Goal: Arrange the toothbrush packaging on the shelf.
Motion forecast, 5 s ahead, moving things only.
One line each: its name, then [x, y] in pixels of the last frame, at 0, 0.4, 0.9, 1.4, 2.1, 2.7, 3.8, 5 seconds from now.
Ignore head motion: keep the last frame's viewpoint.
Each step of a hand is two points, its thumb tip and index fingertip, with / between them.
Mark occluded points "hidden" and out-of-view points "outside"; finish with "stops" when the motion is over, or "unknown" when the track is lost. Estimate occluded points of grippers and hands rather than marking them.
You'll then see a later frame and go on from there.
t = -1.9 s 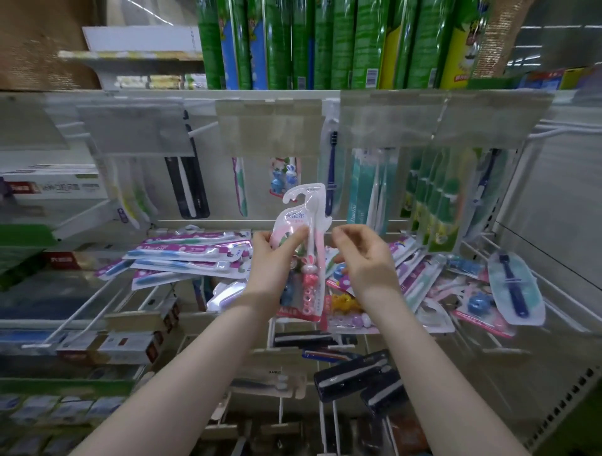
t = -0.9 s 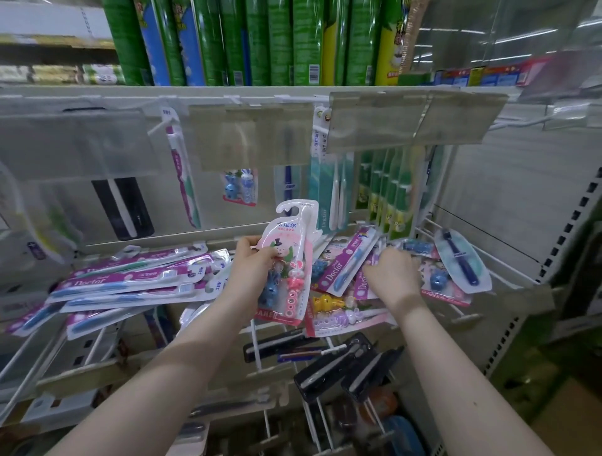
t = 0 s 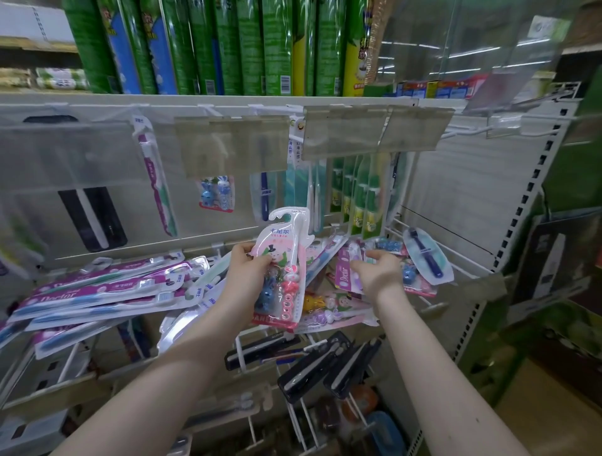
pink children's toothbrush pack: [280, 271] [280, 269] [268, 273] [238, 274] [247, 263] [239, 242] [220, 211] [219, 191]
purple Doctor pack with lilac toothbrush: [350, 267] [353, 272] [328, 302] [283, 303] [347, 290] [314, 243] [302, 237] [288, 232]
left hand: [271, 253]/[263, 248] [270, 250]/[262, 245] [256, 254]/[248, 251] [228, 258]/[218, 251] [227, 232]/[227, 234] [239, 207]/[236, 200] [210, 182]/[208, 172] [214, 189]/[181, 193]
right hand: [353, 258]/[364, 252] [352, 265]/[367, 255] [335, 279]/[357, 263] [312, 280]/[314, 265] [299, 241]/[291, 238] [262, 221]/[251, 222] [271, 232]/[272, 243] [276, 221]/[260, 231]

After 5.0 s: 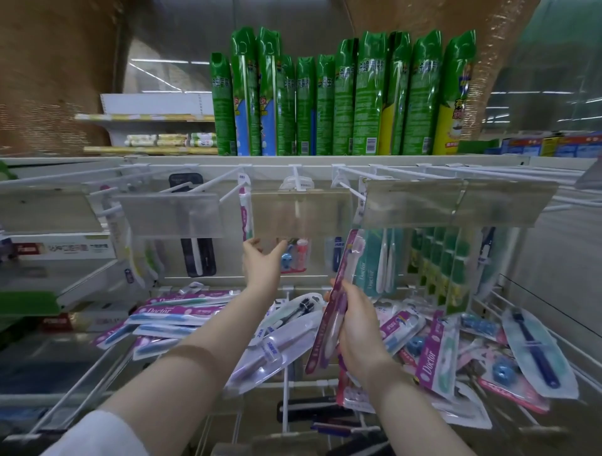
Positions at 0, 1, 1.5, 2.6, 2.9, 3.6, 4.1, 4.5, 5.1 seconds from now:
purple Doctor pack with lilac toothbrush: [338, 299] [259, 322] [227, 287] [233, 274] [215, 280] [222, 265] [237, 248] [237, 242] [235, 235]
left hand: [288, 238]/[261, 239] [225, 273]/[240, 281] [178, 254]/[193, 261] [201, 254]/[213, 248] [197, 241]/[210, 237] [219, 244]/[216, 249] [228, 257]/[227, 252] [225, 259]/[223, 251] [206, 281]/[208, 269]
right hand: [339, 278]/[323, 284] [255, 310]/[250, 313] [229, 273]/[220, 281] [229, 262]/[228, 268] [213, 268]/[215, 276] [218, 274]/[233, 274] [240, 252]/[248, 253] [241, 247]/[253, 250] [249, 287]/[261, 286]

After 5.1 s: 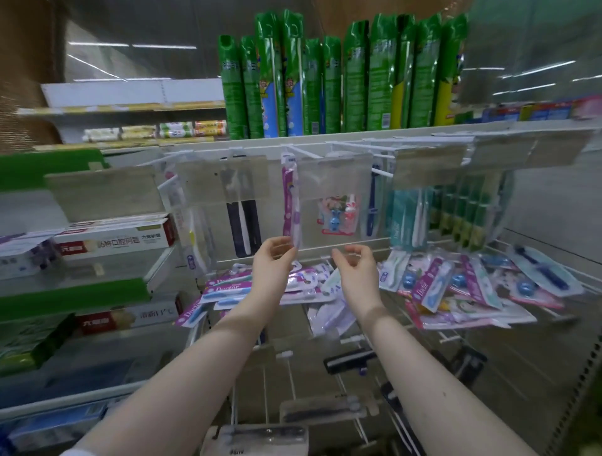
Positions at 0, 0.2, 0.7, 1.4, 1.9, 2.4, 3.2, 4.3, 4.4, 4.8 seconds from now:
purple Doctor pack with blue toothbrush: [433, 283] [433, 283] [433, 283] [457, 273] [438, 273] [441, 274] [458, 368] [312, 285] [308, 280] [293, 276]
purple Doctor pack with green toothbrush: [480, 280] [480, 280] [480, 280] [480, 280] [478, 281] [517, 278] [583, 374] [369, 271] [360, 268] [343, 261]
left hand: [294, 247]/[291, 238] [315, 258]/[312, 247] [408, 268]/[404, 258] [473, 279]/[445, 262] [440, 282]/[417, 272] [447, 282]/[423, 275] [516, 417]/[446, 389] [325, 288]/[322, 276] [322, 285]/[319, 271] [307, 280]/[305, 266]
right hand: [336, 247]/[343, 246] [355, 256]/[360, 256] [456, 263]/[457, 260] [514, 264]/[518, 261] [460, 276]/[481, 268] [510, 270]/[512, 277] [569, 370]/[551, 340] [360, 265]/[364, 270] [350, 259]/[352, 264] [333, 256]/[332, 258]

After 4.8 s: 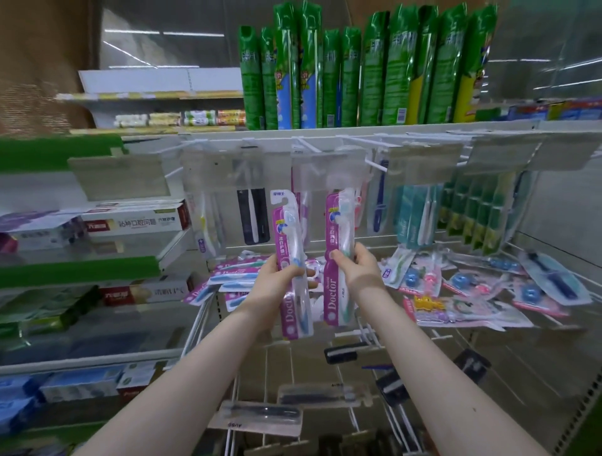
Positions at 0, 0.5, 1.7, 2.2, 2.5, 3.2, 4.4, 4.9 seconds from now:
purple Doctor pack with blue toothbrush: [292, 263] [285, 262] [280, 247] [279, 246] [278, 247] [279, 234] [319, 268] [329, 271]
purple Doctor pack with green toothbrush: [339, 252] [336, 243] [320, 227] [315, 221] [311, 218] [303, 207] [306, 194] [306, 194]
left hand: [303, 267]/[303, 254] [294, 247]/[298, 248] [290, 235]/[293, 233] [288, 233]/[290, 232] [287, 233]/[287, 232] [284, 222]/[286, 221] [321, 258]/[324, 256] [327, 257]/[328, 255]
right hand: [330, 247]/[330, 248] [330, 232]/[331, 230] [317, 231]/[317, 232] [315, 238]/[316, 225] [313, 230]/[320, 227] [305, 214]/[312, 223] [324, 260]/[324, 258] [329, 267]/[337, 259]

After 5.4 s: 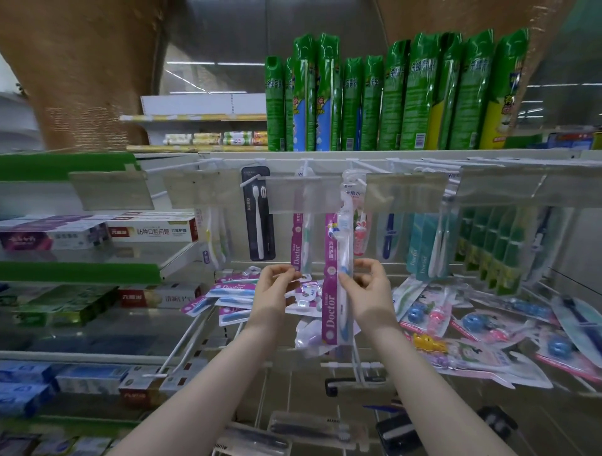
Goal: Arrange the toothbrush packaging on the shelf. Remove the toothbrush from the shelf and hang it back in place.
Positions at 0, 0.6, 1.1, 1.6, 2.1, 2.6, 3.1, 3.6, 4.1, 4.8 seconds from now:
purple Doctor pack with blue toothbrush: [338, 275] [324, 244] [317, 242] [311, 245] [306, 232] [307, 228] [303, 225] stops
left hand: [292, 269]/[296, 269] [290, 252]/[291, 253] [288, 250]/[289, 249] [286, 246]/[289, 246] [285, 241]/[287, 242] [285, 242]/[288, 242] [284, 241]/[286, 241] [292, 256]/[294, 254] [342, 289]/[343, 282] [266, 293]/[266, 274]
right hand: [338, 266]/[346, 261] [325, 244]/[332, 234] [317, 247]/[325, 243] [310, 250]/[319, 243] [308, 233]/[315, 229] [311, 232]/[318, 228] [310, 235]/[329, 230] [330, 256]/[341, 248] [381, 283]/[388, 276] [297, 297]/[302, 289]

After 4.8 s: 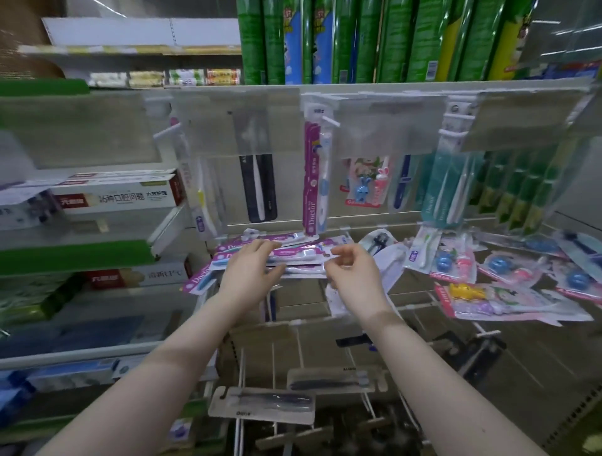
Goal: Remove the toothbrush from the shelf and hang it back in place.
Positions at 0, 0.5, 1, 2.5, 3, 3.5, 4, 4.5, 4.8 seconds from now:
purple Doctor pack with blue toothbrush: [285, 254] [268, 256] [255, 249] [413, 344] [415, 366] [320, 270] [310, 237] [320, 226] [320, 222]
purple Doctor pack with blue toothbrush: [296, 271] [289, 272] [286, 272] [435, 311] [452, 316] [392, 241] [376, 205] [366, 205] [359, 207]
left hand: [286, 260]/[280, 237] [280, 263]/[275, 257] [277, 256]/[268, 251] [369, 270]/[360, 266] [362, 279]/[345, 276] [313, 225]/[305, 224] [314, 206]/[311, 203] [322, 206]/[322, 201] [321, 203]/[320, 198]
right hand: [327, 261]/[330, 251] [294, 275]/[300, 276] [299, 271]/[302, 268] [435, 258]/[410, 266] [417, 265]/[422, 257] [373, 208]/[374, 205] [362, 189]/[361, 180] [347, 197]/[346, 185] [338, 197]/[339, 187]

